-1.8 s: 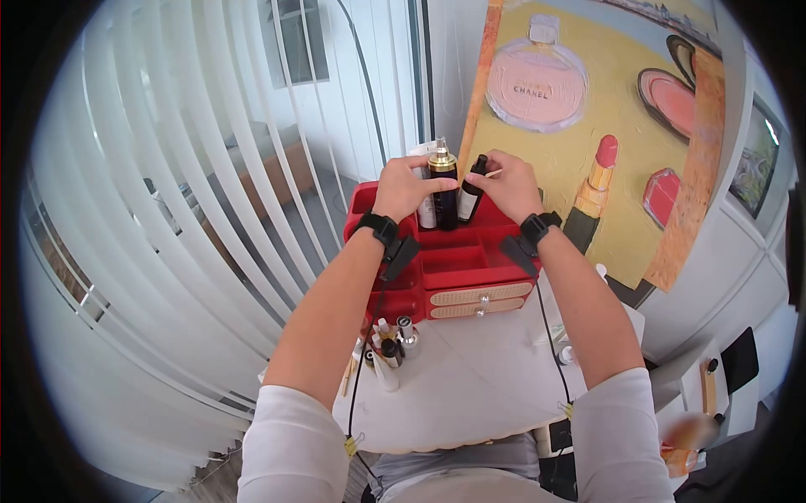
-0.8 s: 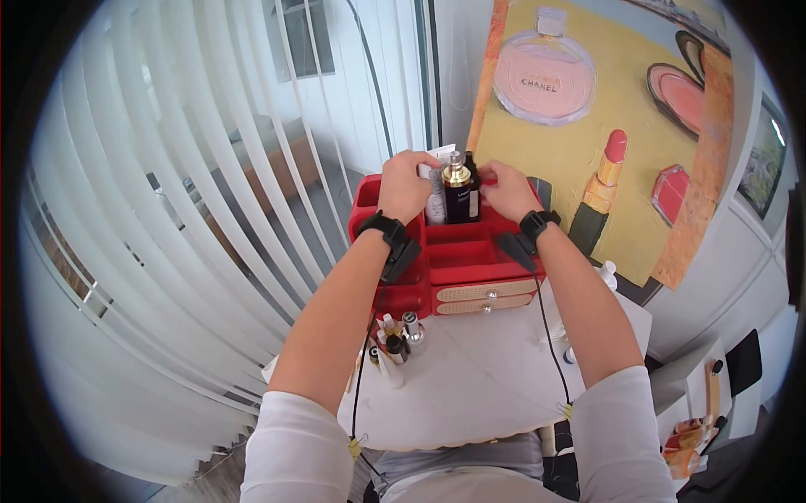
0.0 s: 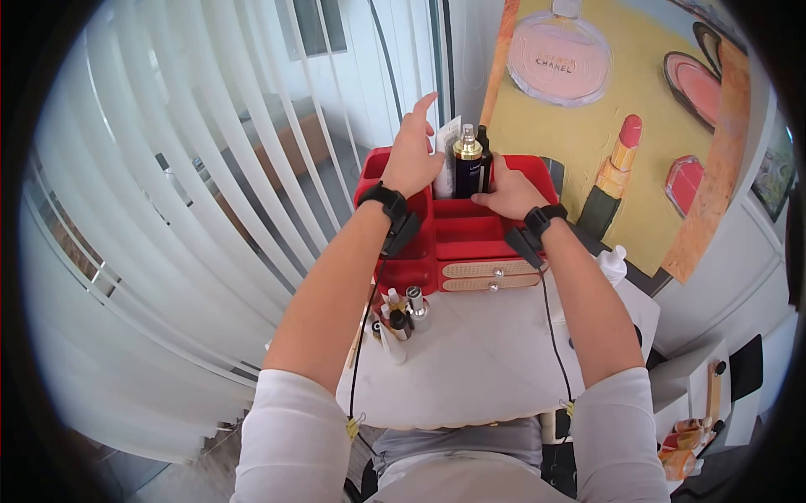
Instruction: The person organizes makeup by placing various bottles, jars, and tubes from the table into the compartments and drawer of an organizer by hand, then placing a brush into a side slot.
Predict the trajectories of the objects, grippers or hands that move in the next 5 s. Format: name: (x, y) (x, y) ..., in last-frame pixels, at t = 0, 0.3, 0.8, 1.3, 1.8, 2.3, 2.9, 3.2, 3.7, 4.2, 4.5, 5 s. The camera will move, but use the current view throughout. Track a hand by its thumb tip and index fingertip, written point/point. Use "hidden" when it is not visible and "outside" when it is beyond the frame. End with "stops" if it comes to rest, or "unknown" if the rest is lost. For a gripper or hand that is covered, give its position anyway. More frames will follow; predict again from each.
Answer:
red bottle with silver cap: (417, 306) (417, 306) (432, 306) (524, 153) (501, 170) stops
small white tube: (393, 347) (393, 347) (393, 347) (393, 347) (393, 347) (393, 347) (385, 409) (499, 283) (512, 152) stops
brown bottle with white label and black cap: (401, 323) (401, 323) (401, 323) (401, 323) (401, 323) (401, 323) (401, 323) (401, 323) (401, 323) (430, 346) (451, 345) (507, 181)
white bottle and amber dropper bottle pair: (378, 327) (378, 327) (378, 327) (378, 327) (378, 327) (378, 327) (378, 327) (378, 327) (378, 327) (373, 326) (379, 346) (464, 178)
left hand: (437, 152)/(445, 116) (433, 154)/(436, 129) (413, 119)/(399, 106) (421, 129)/(422, 127) (414, 133)/(409, 117) (364, 212)/(371, 203) (342, 369)/(330, 354) (377, 356)/(358, 333) (404, 382)/(401, 359) (388, 347)/(375, 325) (400, 366)/(388, 347) (491, 207)/(467, 183)
right hand: (476, 198)/(495, 148) (489, 187)/(505, 143) (439, 312)/(436, 289) (528, 144)/(539, 131) (494, 192)/(502, 159) (381, 370)/(387, 314) (405, 413)/(401, 394) (485, 299)/(485, 283) (523, 180)/(525, 162) (437, 362)/(439, 335) (450, 356)/(449, 329) (503, 196)/(509, 162)

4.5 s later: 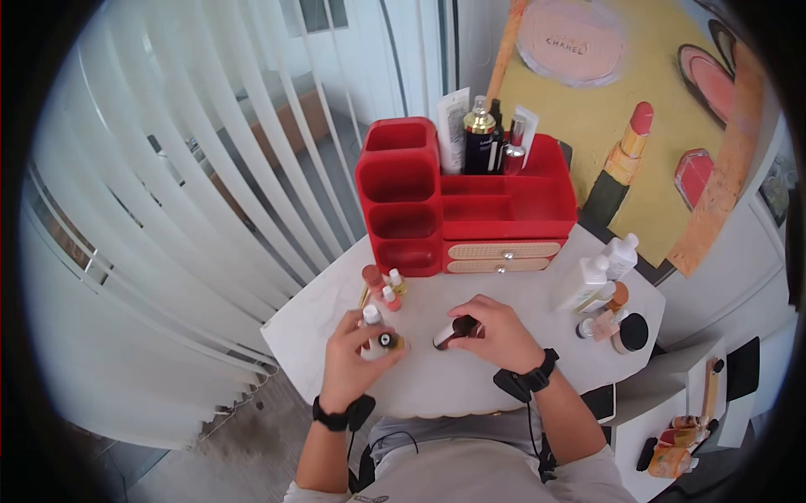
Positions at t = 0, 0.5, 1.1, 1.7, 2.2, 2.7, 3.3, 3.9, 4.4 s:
brown bottle with white label and black cap: (456, 331) (528, 157) (507, 168) (500, 170) stops
white bottle and amber dropper bottle pair: (380, 332) (477, 153) (463, 146) (466, 171) stops
coral pink bottle: (373, 278) (373, 278) (373, 278) (374, 285) (374, 290) (448, 328) (456, 190) stops
pair of small white-capped nail polish bottles: (394, 290) hidden hidden hidden (396, 296) (470, 338) (500, 195) (490, 206) (490, 206)
left hand: (402, 353)/(390, 333) (504, 185)/(479, 158) (495, 165)/(468, 159) (435, 200)/(431, 174) (391, 317)/(390, 274) (454, 339)/(458, 311) (467, 210)/(457, 181) (455, 229)/(435, 180) (478, 296)/(479, 285)
right hand: (455, 343)/(454, 314) (516, 174)/(524, 139) (497, 184)/(501, 152) (501, 218)/(505, 181) (395, 317)/(402, 288) (462, 351)/(465, 338) (490, 201)/(493, 188) (503, 226)/(519, 189) (573, 295)/(609, 260)

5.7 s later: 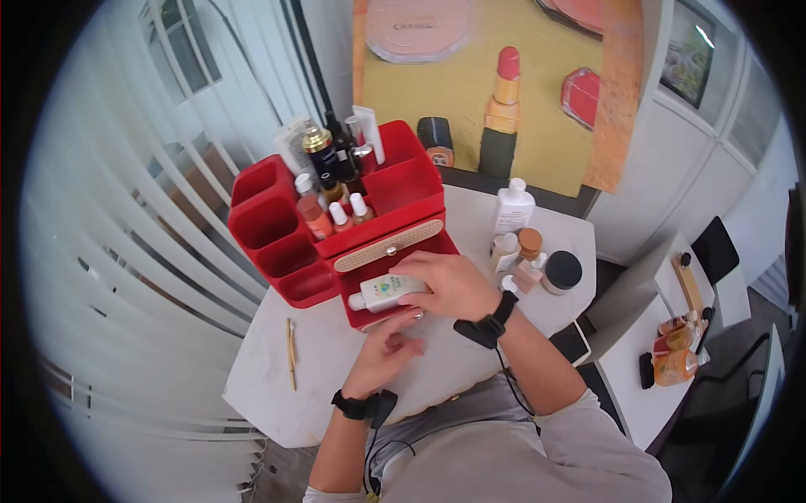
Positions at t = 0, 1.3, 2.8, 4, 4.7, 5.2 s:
lower rattan-front drawer: (405, 313) hidden (394, 260) stops
small pale bottle with white label: (505, 251) (505, 251) (498, 257) (387, 141) stops
pink perfume bottle: (528, 274) (528, 274) hidden (524, 273) (394, 138) (405, 147)
left hand: (418, 348)/(419, 309) (404, 295)/(399, 256) (388, 289)/(381, 259) (381, 294)/(384, 286) (382, 297)/(387, 289) (385, 297)/(390, 290)
right hand: (410, 300)/(398, 273) (559, 279)/(587, 249) (501, 257)/(497, 237) (530, 260)/(537, 254) (395, 120)/(415, 114) (425, 165)/(444, 154)

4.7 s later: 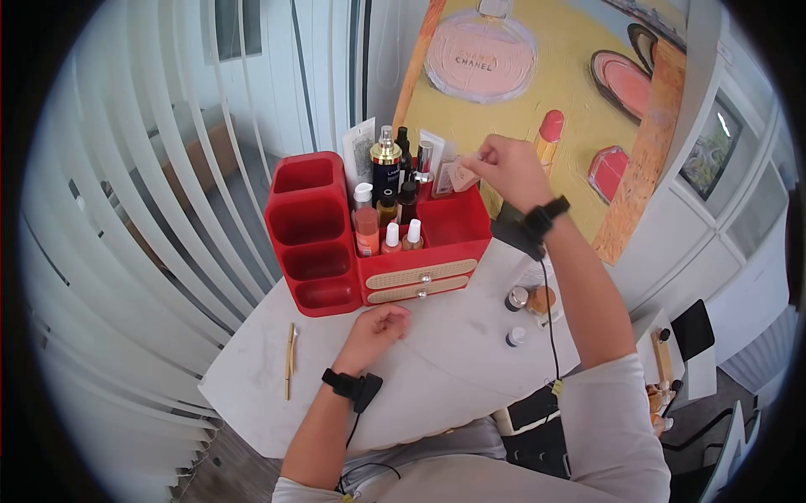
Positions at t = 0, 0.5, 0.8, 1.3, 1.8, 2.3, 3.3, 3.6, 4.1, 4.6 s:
small blue jar with pale lid: (515, 337) (515, 337) (510, 336) (453, 189) (439, 187) (440, 195) stops
amber jar with orange lid: (540, 299) (540, 299) (540, 299) (540, 299) (540, 299) (540, 299) (422, 329) (418, 320) (472, 236) (456, 216)
small clear bottle with white cap: hidden (547, 317) (547, 317) (547, 317) (547, 317) (547, 317) (443, 342) (448, 332) (497, 262) hidden
left hand: (405, 324)/(410, 317) (407, 325)/(412, 318) (409, 327)/(412, 319) (407, 325)/(411, 318) (407, 329)/(412, 320) (410, 326)/(412, 319) (422, 354)/(422, 314) (419, 348)/(416, 305) (421, 344)/(418, 304) (409, 343)/(418, 315)
right hand: (470, 158)/(487, 158) (486, 209)/(505, 204) (507, 353)/(510, 336) (456, 199)/(457, 179) (447, 196)/(442, 192) (547, 299)/(562, 280) (419, 355)/(425, 310) (422, 346)/(429, 296) (465, 257)/(484, 216) (464, 220)/(465, 199)

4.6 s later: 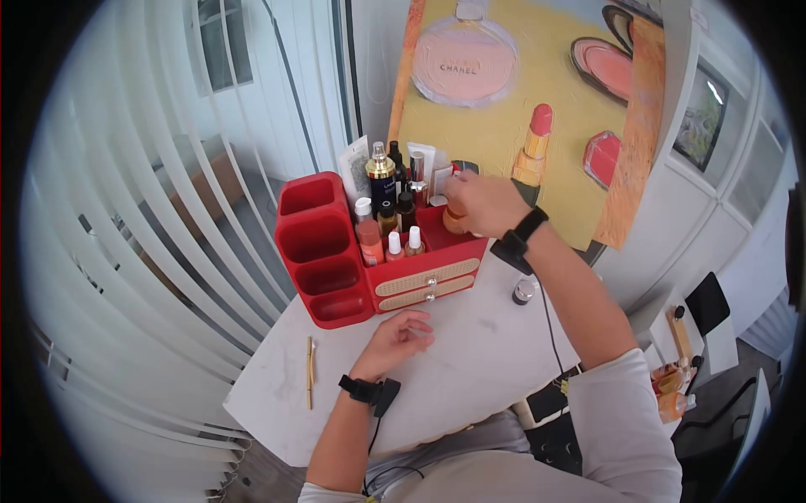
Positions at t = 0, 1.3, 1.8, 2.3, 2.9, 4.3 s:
small dark jar with silver lid: (523, 292) (429, 217) (431, 221) (431, 221) hidden hidden
large white lotion bottle: hidden hidden hidden (536, 261) (467, 203) (444, 209)
left hand: (422, 346)/(429, 318) (426, 337)/(428, 322) (425, 338)/(429, 323) (427, 334)/(428, 323) (424, 333)/(427, 322) (322, 366)/(310, 369)
right hand: (462, 222)/(461, 202) (443, 227)/(428, 211) (460, 237)/(472, 200) (527, 259)/(537, 241) (470, 200)/(482, 168) (490, 266)/(489, 256)

